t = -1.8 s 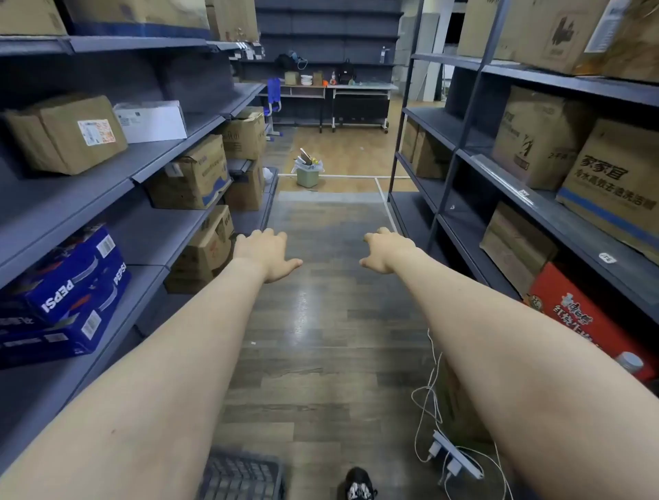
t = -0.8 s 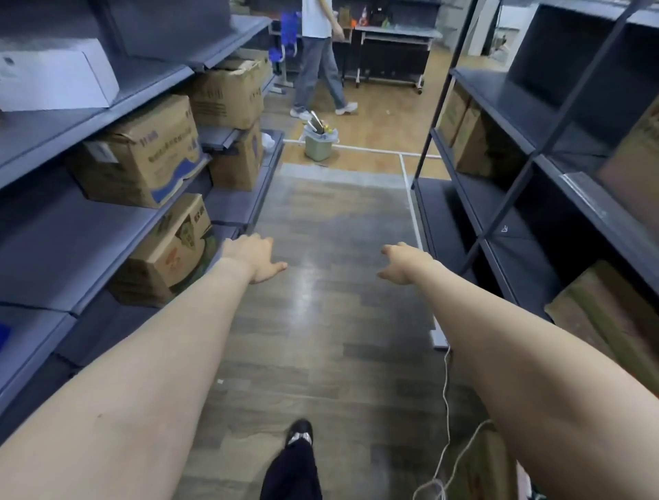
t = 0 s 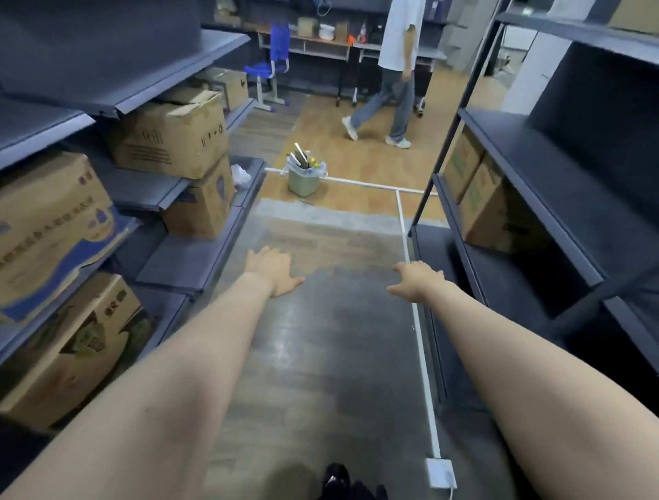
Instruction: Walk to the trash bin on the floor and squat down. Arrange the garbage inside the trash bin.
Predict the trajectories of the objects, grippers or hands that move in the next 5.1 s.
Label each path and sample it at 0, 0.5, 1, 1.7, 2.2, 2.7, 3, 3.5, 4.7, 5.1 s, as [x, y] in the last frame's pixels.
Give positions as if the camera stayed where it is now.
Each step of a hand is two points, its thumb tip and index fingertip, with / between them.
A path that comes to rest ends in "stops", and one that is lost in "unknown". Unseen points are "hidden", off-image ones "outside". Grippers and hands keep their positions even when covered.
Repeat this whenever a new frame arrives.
left hand: [306, 278]/[285, 259] [328, 195]/[311, 187] [335, 142]/[324, 137] [347, 114]/[335, 109] [342, 99]/[331, 96] [340, 97]/[328, 95] [336, 97]/[324, 98] [316, 109]/[306, 113] [291, 167]/[282, 168] [305, 166]/[297, 170]
right hand: [393, 288]/[396, 272] [383, 201]/[385, 190] [378, 144]/[379, 137] [377, 108]/[374, 102] [365, 96]/[361, 90] [354, 90]/[348, 86] [341, 88]/[333, 86] [316, 97]/[308, 97] [295, 155]/[288, 153] [299, 158]/[292, 157]

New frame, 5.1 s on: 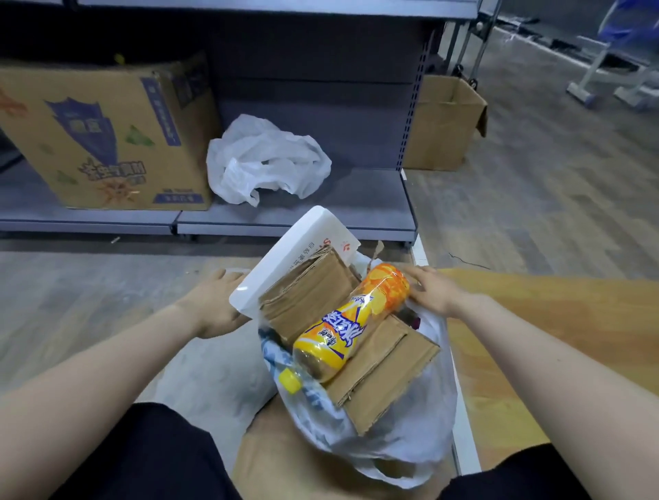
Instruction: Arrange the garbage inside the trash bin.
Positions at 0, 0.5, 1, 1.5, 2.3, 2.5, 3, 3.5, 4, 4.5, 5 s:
light green trash bin: [360, 387] [358, 385] [367, 381] [357, 348] [346, 330] stops
white garbage bag with blue print: [381, 423] [376, 425] [378, 418] [363, 369] [347, 354] stops
yellow iced tea bottle: [348, 324] [348, 324] [348, 324] [348, 324] [348, 324] [348, 324] [337, 272] [338, 270] [354, 245] [373, 229] [345, 212]
folded brown cardboard: [355, 345] [355, 345] [355, 345] [355, 345] [355, 345] [355, 345] [355, 345] [322, 254] [323, 269] [327, 266] [326, 274]
left hand: [270, 310]/[269, 289] [241, 371]/[264, 347] [282, 343]/[290, 342] [284, 290]/[283, 298] [280, 256]/[287, 257] [254, 268]/[268, 257] [286, 324]/[299, 285] [297, 305]/[328, 285] [313, 304]/[316, 303] [317, 309]/[310, 311] [319, 270]/[303, 239]
right hand: [402, 292]/[393, 263] [398, 295]/[384, 264] [410, 304]/[401, 289] [416, 301]/[406, 289] [407, 296]/[407, 268] [402, 265]/[408, 226] [350, 284]/[333, 251] [354, 280]/[346, 256] [368, 259]/[366, 237] [386, 245]/[390, 225] [353, 240]/[355, 218]

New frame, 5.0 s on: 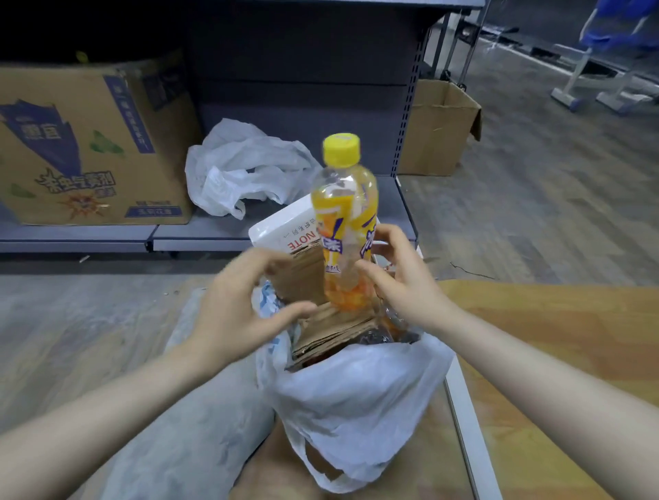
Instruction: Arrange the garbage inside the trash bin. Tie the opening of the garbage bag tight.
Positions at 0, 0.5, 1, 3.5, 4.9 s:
light green trash bin: [352, 366] [352, 366] [352, 366] [338, 371] [350, 346]
white garbage bag with blue print: [355, 390] [355, 390] [355, 390] [353, 402] [368, 379]
yellow iced tea bottle: [346, 227] [357, 275] [353, 294] [332, 295] [332, 295]
left hand: [318, 303]/[296, 261] [362, 301]/[352, 241] [324, 309]/[322, 309] [243, 319]/[253, 307] [265, 285]/[271, 312]
right hand: [356, 259]/[358, 233] [392, 291]/[417, 218] [390, 307]/[370, 286] [418, 355]/[412, 331] [413, 310]/[416, 318]

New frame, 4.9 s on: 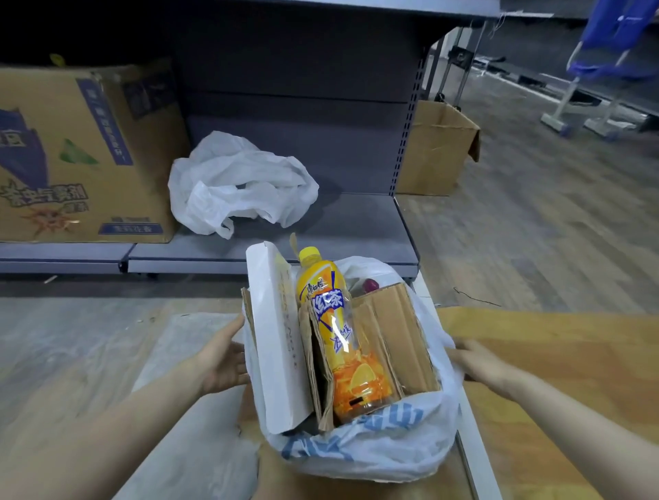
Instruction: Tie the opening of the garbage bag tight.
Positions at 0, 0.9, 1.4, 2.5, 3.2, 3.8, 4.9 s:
light green trash bin: [350, 397] [332, 441] stops
white garbage bag with blue print: [371, 433] [409, 407] [397, 405] [407, 397] [354, 447] [358, 427] [355, 354]
left hand: [251, 316]/[257, 345] [186, 296]/[199, 296] [175, 270]/[204, 267] [313, 488]/[300, 449] [267, 478]/[245, 428] [196, 346]/[215, 332] [243, 300]/[239, 305]
right hand: [422, 349]/[423, 356] [476, 344]/[467, 337] [430, 256]/[428, 220] [365, 434]/[386, 472] [407, 351]/[381, 362] [418, 320]/[405, 321] [356, 257]/[366, 261]

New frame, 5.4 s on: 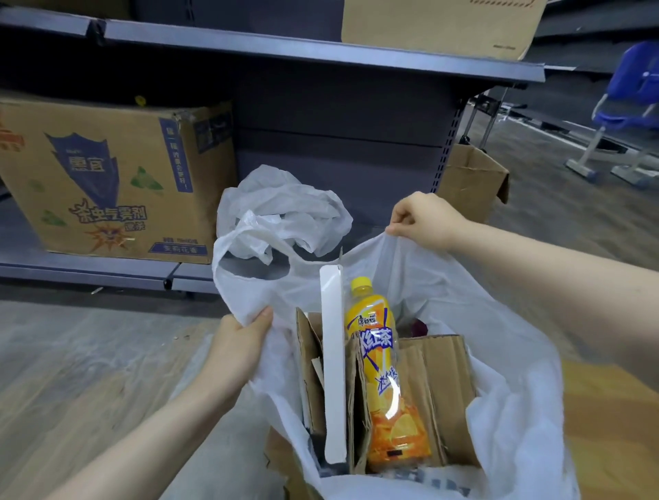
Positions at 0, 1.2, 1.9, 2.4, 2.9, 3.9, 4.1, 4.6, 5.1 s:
white garbage bag with blue print: [412, 361] [393, 397] [393, 411] [395, 418] [385, 416] [409, 401] [410, 401] [411, 395] [487, 383]
yellow iced tea bottle: [382, 376] [382, 376] [357, 384] [360, 389] [347, 383] [381, 439] stops
white sticky note box: [334, 363] [321, 368] [316, 368] [311, 388] [302, 399] [327, 431] [327, 431] [327, 431] hidden
folded brown cardboard: [417, 392] [397, 406] [390, 400] [387, 415] [372, 389] outside stops
left hand: [268, 307]/[284, 316] [263, 311]/[267, 342] [272, 320]/[276, 353] [268, 364]/[278, 361] [257, 355]/[257, 374] [339, 310]/[310, 317] [326, 301]/[313, 314] [312, 286]/[301, 300] [324, 225]/[320, 226]
right hand: [388, 230]/[399, 236] [373, 355]/[309, 362] [348, 358]/[309, 373] [337, 392]/[305, 375] [320, 395]/[295, 389] [505, 413]/[542, 423] [502, 405]/[527, 424] [552, 416]/[486, 307] [656, 240]/[652, 246]

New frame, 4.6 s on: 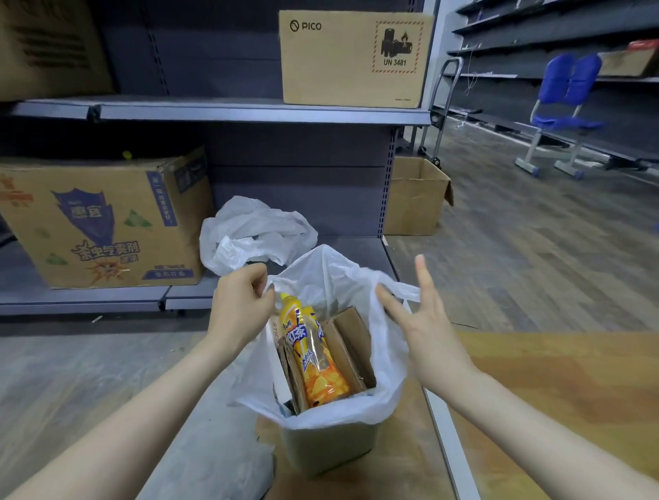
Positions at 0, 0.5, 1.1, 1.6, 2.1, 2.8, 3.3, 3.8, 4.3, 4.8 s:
white garbage bag with blue print: [329, 345] [356, 325] [329, 344] [284, 377] [292, 373] [292, 411] [303, 395] [309, 386] [300, 386] [311, 392]
left hand: [264, 286]/[253, 293] [261, 248]/[253, 250] [292, 281]/[279, 287] [256, 298]/[238, 287] [274, 329]/[238, 303] [283, 339]/[295, 352] [273, 327]/[304, 306] [278, 328]/[278, 331] [202, 305]/[210, 319] [201, 329]/[202, 342]
right hand: [422, 351]/[376, 288] [445, 238]/[443, 241] [292, 225]/[287, 232] [235, 336]/[229, 283] [258, 311]/[230, 291] [271, 344]/[256, 351] [295, 320]/[309, 340] [292, 312]/[287, 321] [335, 333]/[339, 338] [371, 379]/[380, 386]

